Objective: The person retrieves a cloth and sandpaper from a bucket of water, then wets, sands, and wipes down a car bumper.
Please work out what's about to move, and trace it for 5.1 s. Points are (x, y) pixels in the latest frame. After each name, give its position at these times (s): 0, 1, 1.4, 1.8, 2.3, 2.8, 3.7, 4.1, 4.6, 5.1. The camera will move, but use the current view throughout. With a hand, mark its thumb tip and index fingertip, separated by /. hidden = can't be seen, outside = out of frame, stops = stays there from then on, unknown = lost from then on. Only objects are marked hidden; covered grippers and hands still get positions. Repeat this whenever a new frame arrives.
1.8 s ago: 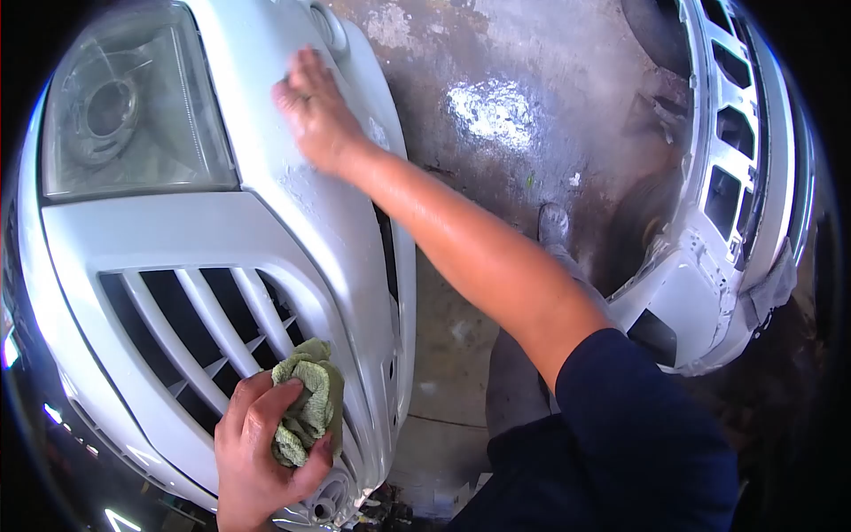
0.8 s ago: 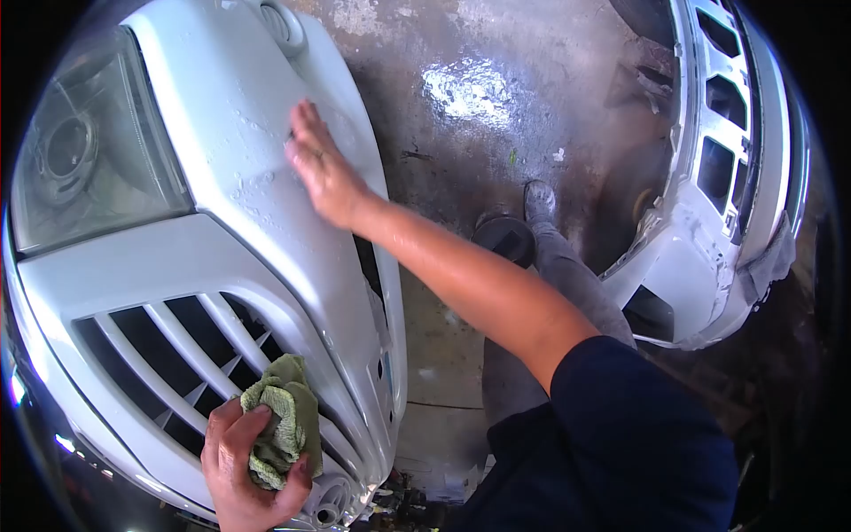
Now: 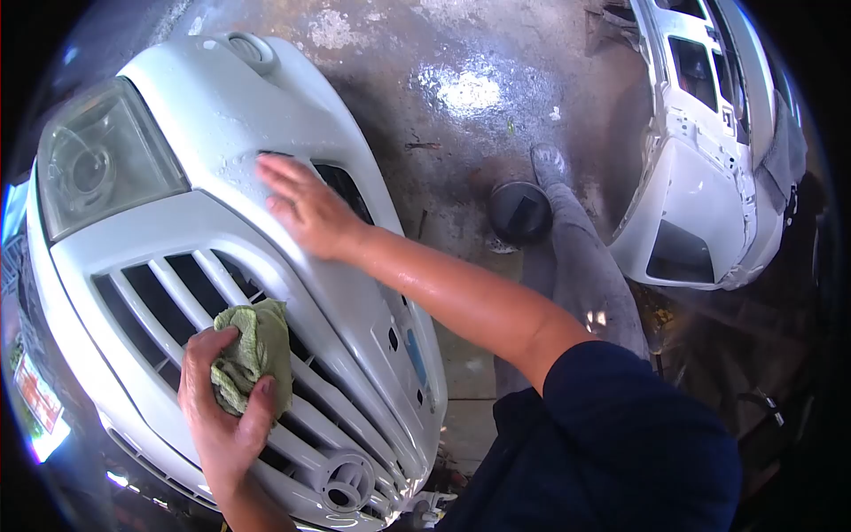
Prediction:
green cloth: (254, 355) (256, 373) (260, 371) (271, 382) (281, 386) (281, 383) (269, 378) stops
dark sandpaper piece: (275, 166) (310, 208) (304, 193) (332, 184) (356, 323) (361, 348) (359, 290) (320, 233) (321, 199) (276, 207)
left hand: (261, 386)/(227, 338) (266, 391)/(232, 336) (268, 385)/(238, 339) (277, 394)/(250, 346) (288, 399)/(260, 349) (287, 394)/(260, 345) (278, 390)/(246, 339) stops
right hand: (278, 197)/(269, 164) (302, 245)/(305, 196) (289, 211)/(304, 168) (325, 175)/(313, 167) (348, 358)/(363, 319) (368, 399)/(368, 355) (347, 321)/(363, 277) (308, 270)/(325, 214) (299, 232)/(309, 189) (262, 231)/(268, 177)

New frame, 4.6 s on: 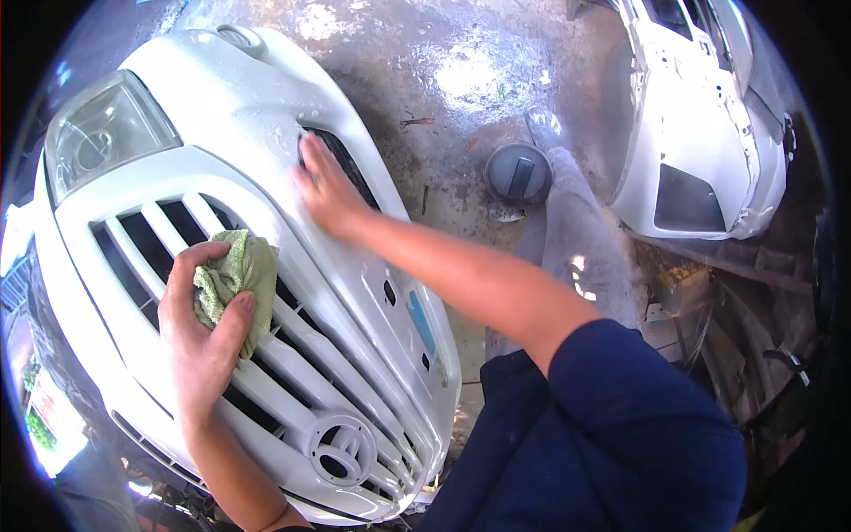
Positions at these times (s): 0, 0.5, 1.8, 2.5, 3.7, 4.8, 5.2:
green cloth: (238, 287) (237, 285) (238, 289) (239, 288) (244, 297) (242, 285) (258, 299)
dark sandpaper piece: (306, 149) (260, 151) (299, 149) hidden (375, 284) (395, 354) (395, 356)
left hand: (241, 304)/(221, 254) (242, 303)/(219, 251) (243, 303)/(221, 252) (242, 305)/(222, 253) (245, 308)/(226, 261) (249, 291)/(221, 238) (263, 300)/(235, 253)
right hand: (285, 179)/(295, 143) (246, 171)/(253, 127) (282, 155)/(292, 132) (297, 163)/(310, 148) (370, 300)/(377, 272) (408, 380)/(390, 349) (410, 381)/(396, 353)

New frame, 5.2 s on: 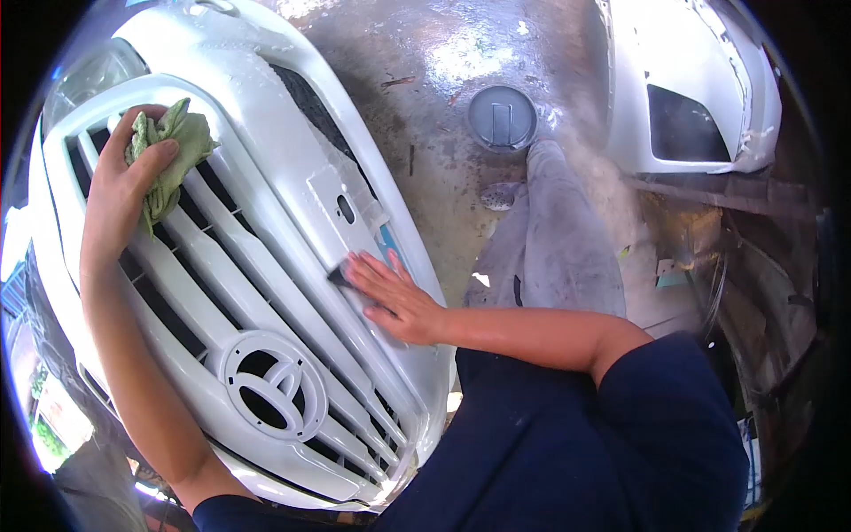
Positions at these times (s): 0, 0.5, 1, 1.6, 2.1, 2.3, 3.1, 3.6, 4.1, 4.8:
green cloth: (170, 157) (171, 158) (164, 159) (165, 159) (158, 152) (152, 145) (155, 152) (148, 139) (141, 132) (139, 129)
dark sandpaper piece: (347, 275) (302, 217) (276, 161) (283, 168) (293, 177) (288, 171) (268, 146) (195, 67) (162, 60) (208, 58)
left hand: (167, 144)/(161, 118) (171, 148)/(162, 114) (165, 146)/(158, 119) (165, 146)/(155, 119) (158, 142)/(149, 113) (147, 133)/(139, 107) (153, 146)/(150, 122) (145, 147)/(143, 121) (139, 152)/(138, 125) (138, 146)/(135, 118)
right hand: (368, 309)/(347, 270) (321, 252)/(306, 207) (295, 186)/(289, 143) (308, 200)/(269, 176) (318, 209)/(276, 186) (249, 106)/(210, 92) (291, 174)/(255, 151) (217, 71)/(178, 76) (179, 58)/(147, 71) (225, 81)/(203, 57)

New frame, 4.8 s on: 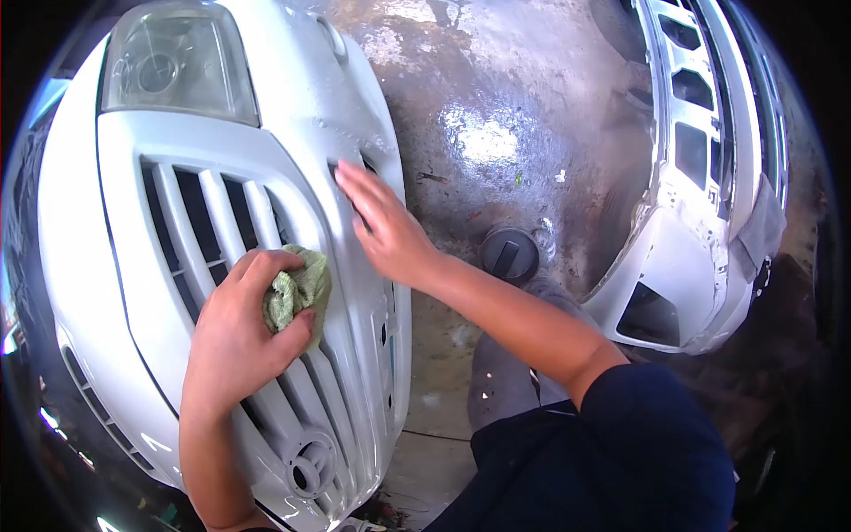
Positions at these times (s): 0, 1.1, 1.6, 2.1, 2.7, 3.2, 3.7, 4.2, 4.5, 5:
green cloth: (298, 291) (302, 291) (303, 294) (301, 297) (308, 306) (310, 308) (305, 311) (300, 303) (295, 300) (304, 309)
dark sandpaper piece: (346, 182) (370, 161) (390, 238) (387, 260) (382, 311) (383, 311) (412, 339) (382, 363) (373, 389) (373, 395)
left hand: (300, 315)/(289, 266) (307, 320)/(293, 265) (302, 317)/(292, 263) (300, 316)/(288, 262) (317, 317)/(298, 265) (315, 317)/(301, 267) (311, 315)/(295, 263) (315, 316)/(290, 251) (310, 311)/(285, 245) (317, 312)/(299, 263)
right hand: (355, 224)/(341, 178) (370, 156)/(354, 167) (390, 217)/(369, 234) (385, 247)/(370, 257) (377, 332)/(382, 311) (376, 332)/(383, 308) (413, 352)/(408, 322) (382, 393)/(385, 363) (377, 414)/(376, 384) (373, 425)/(376, 391)

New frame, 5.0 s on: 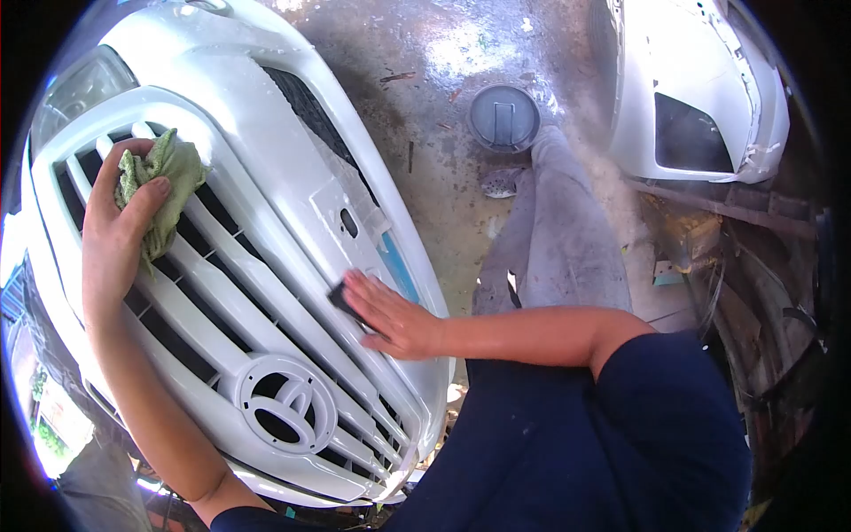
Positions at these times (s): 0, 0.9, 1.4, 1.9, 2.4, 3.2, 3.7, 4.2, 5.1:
green cloth: (160, 190) (158, 191) (160, 194) (161, 192) (162, 195) (137, 178) (117, 113) (103, 84) (120, 71)
dark sandpaper piece: (346, 298) (380, 162) (369, 252) (346, 280) (342, 283) (224, 99) (182, 77) (242, 48) (247, 39)
left hand: (159, 181)/(147, 149) (158, 185)/(146, 144) (160, 183)/(146, 150) (160, 184)/(146, 152) (163, 189)/(149, 152) (138, 181)/(125, 165) (108, 119)/(110, 107) (105, 62)/(102, 75) (121, 63)/(116, 72)
right hand: (362, 339)/(345, 290) (379, 152)/(370, 147) (364, 266)/(366, 252) (335, 291)/(349, 276) (343, 297)/(351, 280) (213, 110)/(231, 90) (175, 86)/(186, 72) (223, 50)/(232, 54) (241, 42)/(244, 37)

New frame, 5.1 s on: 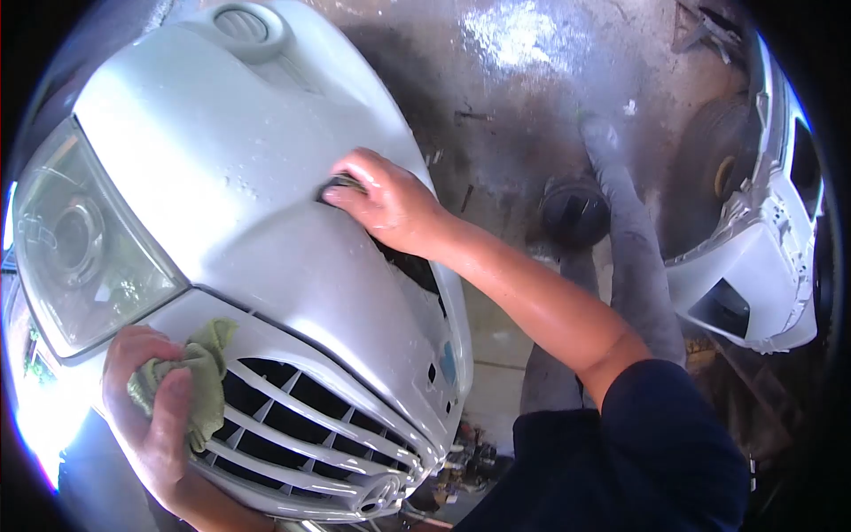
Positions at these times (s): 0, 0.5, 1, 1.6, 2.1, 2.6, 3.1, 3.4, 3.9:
green cloth: (186, 382) (189, 386) (184, 398) (147, 398) (141, 394) stops
dark sandpaper piece: (342, 188) (371, 294) (384, 169) (304, 124) (247, 167) (195, 80) (204, 127) (165, 181) (117, 154)
left hand: (182, 380)/(164, 354) (184, 383)/(164, 355) (180, 390)/(166, 365) (145, 396)/(132, 361) (143, 400)/(126, 365) (141, 395)/(122, 360) stops
right hand: (333, 196)/(336, 180) (378, 300)/(351, 279) (386, 175)/(387, 159) (280, 164)/(306, 124) (225, 244)/(265, 153) (167, 137)/(214, 67) (194, 182)/(205, 98) (185, 271)/(166, 172) (124, 245)/(106, 157)

